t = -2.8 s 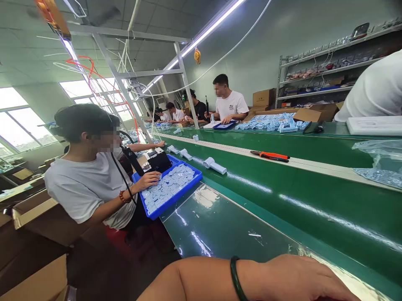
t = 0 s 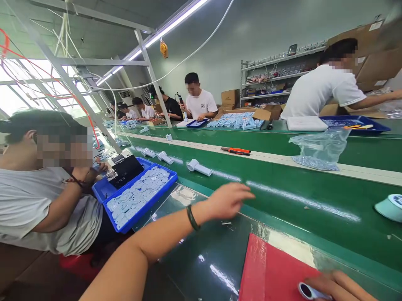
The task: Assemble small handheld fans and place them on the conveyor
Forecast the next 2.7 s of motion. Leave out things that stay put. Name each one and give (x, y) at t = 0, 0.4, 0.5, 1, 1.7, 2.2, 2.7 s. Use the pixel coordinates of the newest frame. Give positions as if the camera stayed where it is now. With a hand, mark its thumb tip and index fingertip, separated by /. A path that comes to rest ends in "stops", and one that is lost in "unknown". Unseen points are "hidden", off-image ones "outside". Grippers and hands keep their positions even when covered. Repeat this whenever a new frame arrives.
light blue handheld fan body: (199, 168) (202, 170) (198, 171) (242, 203) (298, 290) outside outside
small light blue cover with black oval: hidden hidden hidden (340, 288) (307, 286) outside outside
left hand: (238, 202)/(253, 198) (202, 172)/(201, 165) (198, 176)/(197, 168) (238, 209)/(236, 199) (297, 288)/(296, 278) outside outside

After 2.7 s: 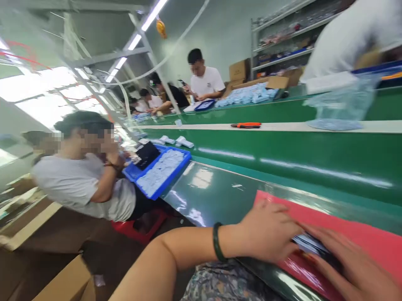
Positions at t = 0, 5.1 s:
light blue handheld fan body: (303, 245) (253, 142)
small light blue cover with black oval: (309, 243) (253, 143)
light blue handheld fan body: (184, 142) (178, 135)
left hand: (300, 248)/(296, 233) (189, 142)/(186, 137)

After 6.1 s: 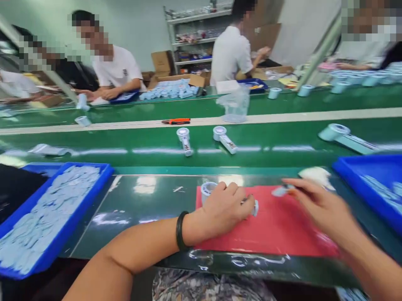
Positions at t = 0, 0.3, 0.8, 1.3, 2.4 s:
light blue handheld fan body: (229, 201) (231, 208) (236, 207) (229, 205) (233, 219)
small light blue cover with black oval: (282, 191) (259, 199) (256, 195) (237, 204) (239, 218)
left hand: (245, 208)/(245, 200) (222, 219)/(232, 204) (229, 212)/(229, 201) (233, 207)/(232, 204) (232, 225)/(235, 218)
right hand: (287, 190)/(277, 188) (261, 191)/(249, 191) (264, 200)/(261, 198) (246, 208)/(245, 211) (243, 225)/(233, 212)

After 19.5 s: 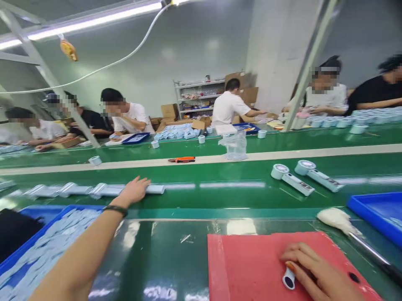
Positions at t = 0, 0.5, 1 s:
small light blue cover with black oval: (290, 277) (285, 259) (251, 252)
light blue handheld fan body: hidden (173, 197) (240, 257)
right hand: (292, 263)/(282, 267) (295, 262)/(283, 257) (262, 259)/(257, 257)

